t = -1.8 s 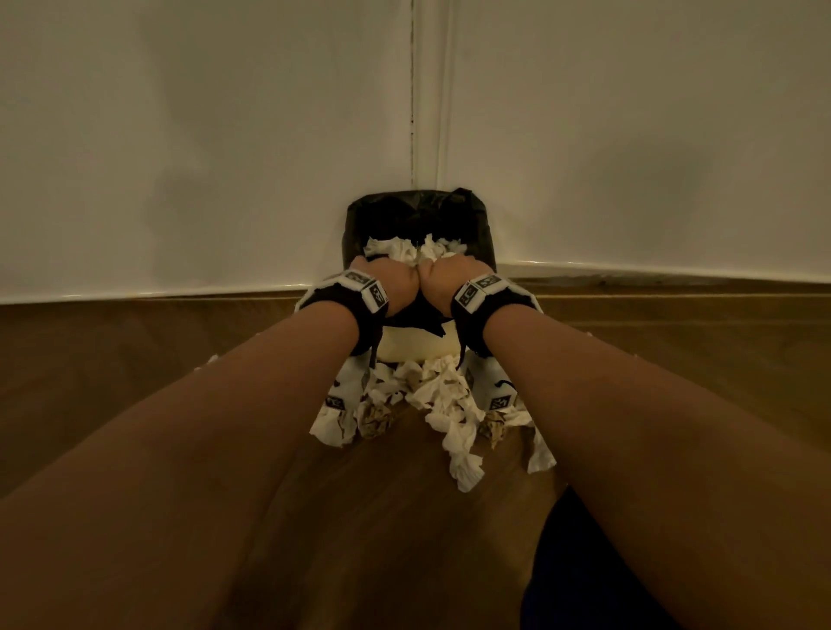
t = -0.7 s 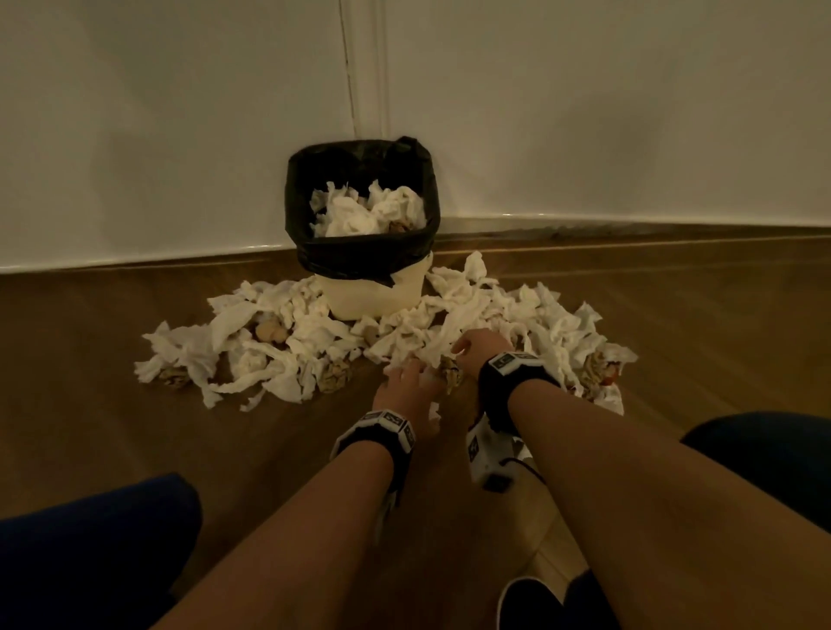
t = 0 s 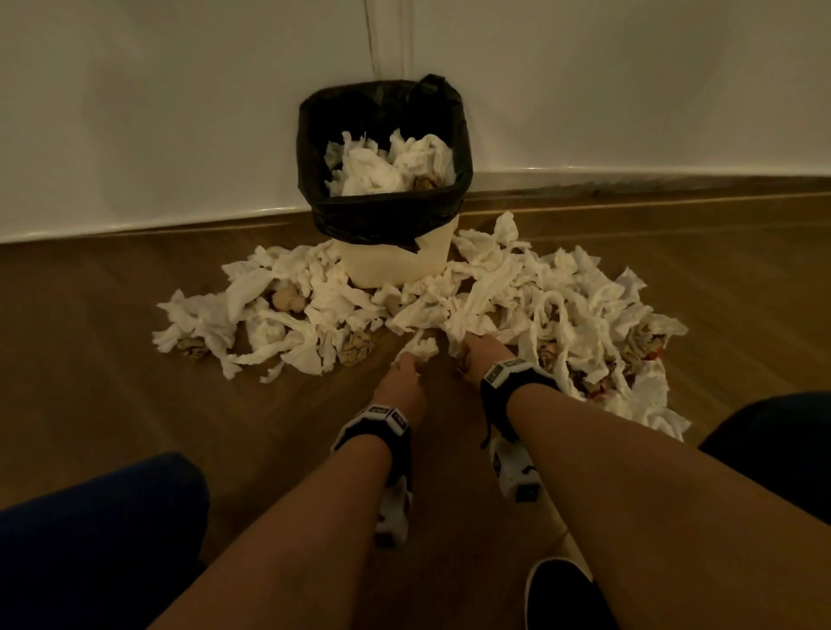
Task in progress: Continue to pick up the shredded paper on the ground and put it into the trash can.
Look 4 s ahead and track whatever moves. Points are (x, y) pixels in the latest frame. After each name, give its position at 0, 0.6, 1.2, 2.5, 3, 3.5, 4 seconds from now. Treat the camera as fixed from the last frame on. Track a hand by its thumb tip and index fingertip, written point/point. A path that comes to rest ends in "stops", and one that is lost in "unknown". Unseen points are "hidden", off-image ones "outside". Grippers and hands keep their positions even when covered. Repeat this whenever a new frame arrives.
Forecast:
crumpled white tissue: (418, 348) (388, 362) (388, 296) (374, 177) hidden hidden hidden
crumpled brown paper ball: (461, 364) (459, 368) (460, 284) hidden hidden hidden (427, 175)
left hand: (414, 378)/(415, 362) (399, 372)/(386, 384) (401, 301)/(394, 314) (376, 180)/(358, 208) (383, 188)/(374, 200) (264, 277)/(261, 243) (274, 360)/(278, 354)
right hand: (462, 360)/(465, 343) (452, 380)/(457, 367) (440, 298)/(455, 271) (395, 228)/(400, 201) (406, 215)/(413, 214) (351, 187)/(354, 171) (292, 298)/(301, 305)

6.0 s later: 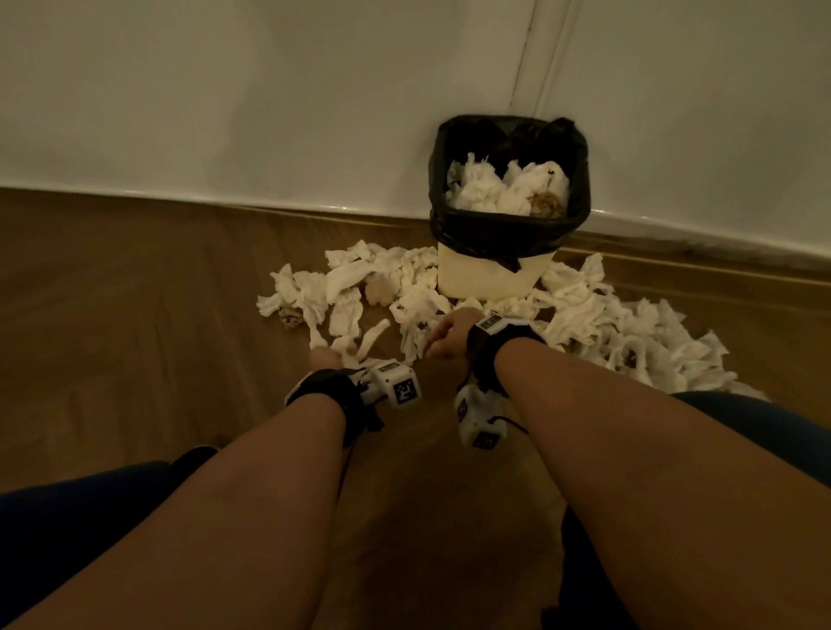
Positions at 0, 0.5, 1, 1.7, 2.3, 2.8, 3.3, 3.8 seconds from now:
wad of white paper shreds: hidden hidden (385, 208) (502, 182) hidden hidden hidden hidden
crumpled brown paper ball: hidden hidden (559, 197) (540, 196) hidden hidden hidden hidden
small white paper shreds: (371, 338) (371, 338) (371, 338) (371, 338) (371, 338) (371, 338) (371, 338) (339, 351)
right hand: (426, 354)/(428, 350) (454, 276)/(457, 263) (569, 186)/(574, 172) (544, 189)/(531, 185) (519, 208)/(516, 214) (522, 191)/(525, 198) (439, 271)/(456, 293) (411, 361)/(394, 324)

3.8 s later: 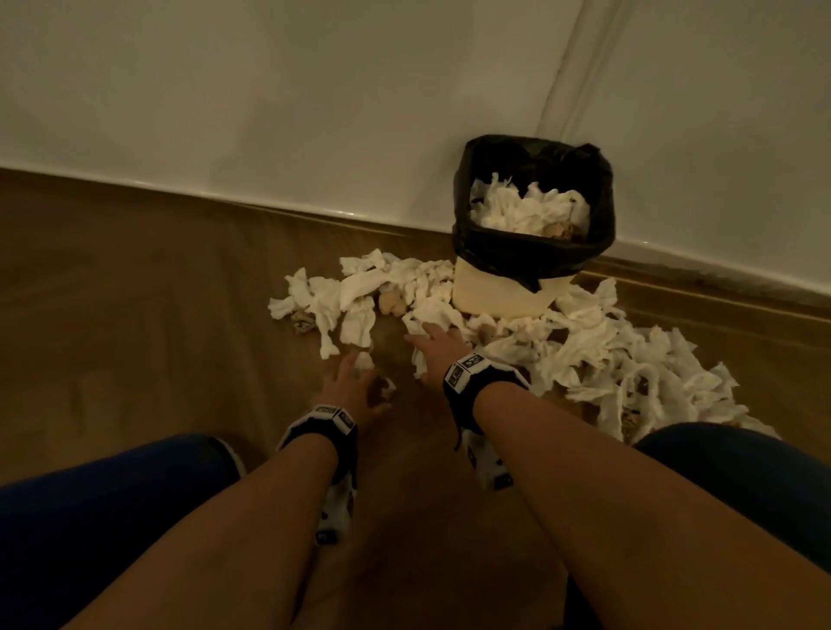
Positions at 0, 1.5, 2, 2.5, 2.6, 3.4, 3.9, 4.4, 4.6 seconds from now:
small white paper shreds: (367, 365) (354, 387) (424, 341) (563, 248) (609, 217) (658, 181) hidden hidden hidden
large crumpled white tissue: (432, 321) (438, 351) (524, 310) (597, 239) (614, 217) (569, 200) (562, 210) (559, 200) (559, 200)
left hand: (388, 405)/(382, 370) (376, 384)/(376, 368) (404, 335)/(396, 327) (473, 231)/(469, 210) (496, 211)/(488, 186) (517, 215)/(518, 217) (515, 234)/(506, 239) (510, 226)/(502, 227) (502, 232)/(513, 219)
right hand: (423, 375)/(407, 335) (429, 332)/(436, 343) (529, 238)/(478, 289) (601, 211)/(608, 202) (627, 199)/(621, 187) (560, 214)/(553, 223) (529, 237)/(526, 225) (534, 224)/(535, 228) (539, 201)/(543, 211)

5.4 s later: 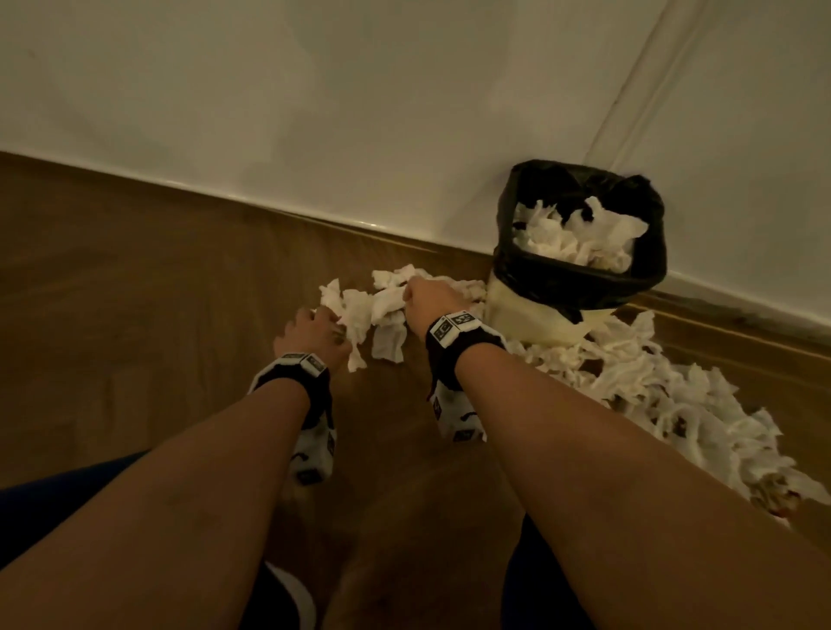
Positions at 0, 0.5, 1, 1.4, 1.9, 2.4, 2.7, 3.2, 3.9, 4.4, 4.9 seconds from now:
brown paper wad with white shreds: (345, 325) (351, 314) (353, 322) (355, 326) (355, 336) (371, 325) (396, 294) (485, 201) (641, 164) (588, 238) hidden
tan paper wad with white shreds: hidden hidden (413, 319) (395, 331) (392, 341) (434, 305) (495, 271) (663, 202) (712, 206) (627, 246) hidden
left hand: (347, 338)/(331, 318) (368, 346)/(346, 315) (349, 344)/(342, 329) (350, 347)/(350, 329) (335, 339)/(342, 328) (375, 325)/(345, 328) (387, 304)/(399, 294) (506, 207)/(492, 205) (625, 158)/(642, 126) (589, 229)/(582, 213) (554, 245)/(550, 239)
right hand: (413, 296)/(407, 293) (398, 338)/(405, 317) (398, 341)/(412, 324) (373, 363)/(378, 336) (379, 342)/(396, 353) (421, 277)/(418, 286) (490, 270)/(478, 254) (671, 176)/(641, 167) (717, 200)/(717, 196) (654, 235)/(631, 237) (589, 245)/(587, 244)

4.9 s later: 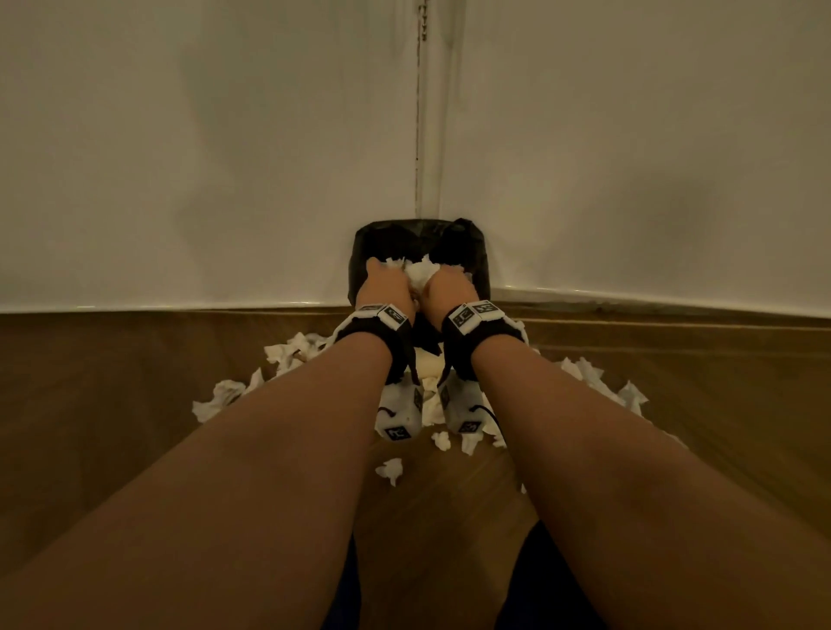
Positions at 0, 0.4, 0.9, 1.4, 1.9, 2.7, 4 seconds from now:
bunch of white paper shreds: (383, 412) (383, 412) (383, 412) (383, 412) (383, 412) (400, 419) (352, 450)
small white paper scrap: (390, 470) (390, 470) (390, 470) (390, 470) (390, 470) (384, 474) (426, 481)
left hand: (401, 292)/(400, 287) (396, 295)/(392, 303) (394, 304)/(389, 285) (345, 246)/(356, 249) (339, 384)/(350, 381) (359, 445)/(368, 426) (331, 422)/(323, 441)
right hand: (427, 286)/(431, 284) (408, 307)/(407, 288) (404, 297)/(410, 273) (422, 267)/(430, 264) (408, 396)/(416, 389) (381, 454)/(428, 429) (427, 482)/(416, 467)

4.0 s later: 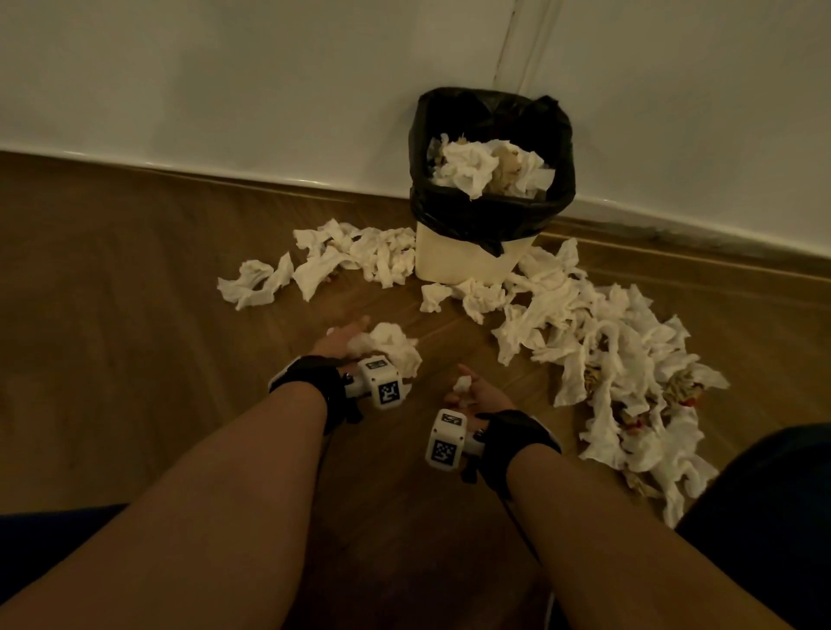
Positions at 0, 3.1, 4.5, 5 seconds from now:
bunch of white paper shreds: (387, 347) (455, 148) (461, 164) (461, 164)
small white paper scrap: (462, 384) (521, 142) hidden hidden
curled white paper strip: hidden (433, 353) (433, 353) (424, 373)
left hand: (370, 315)/(356, 335) (477, 192)/(463, 180) (443, 383)/(428, 325) (400, 381)/(397, 359)
right hand: (462, 386)/(452, 370) (496, 181)/(497, 176) (451, 319)/(445, 298) (426, 311)/(417, 293)

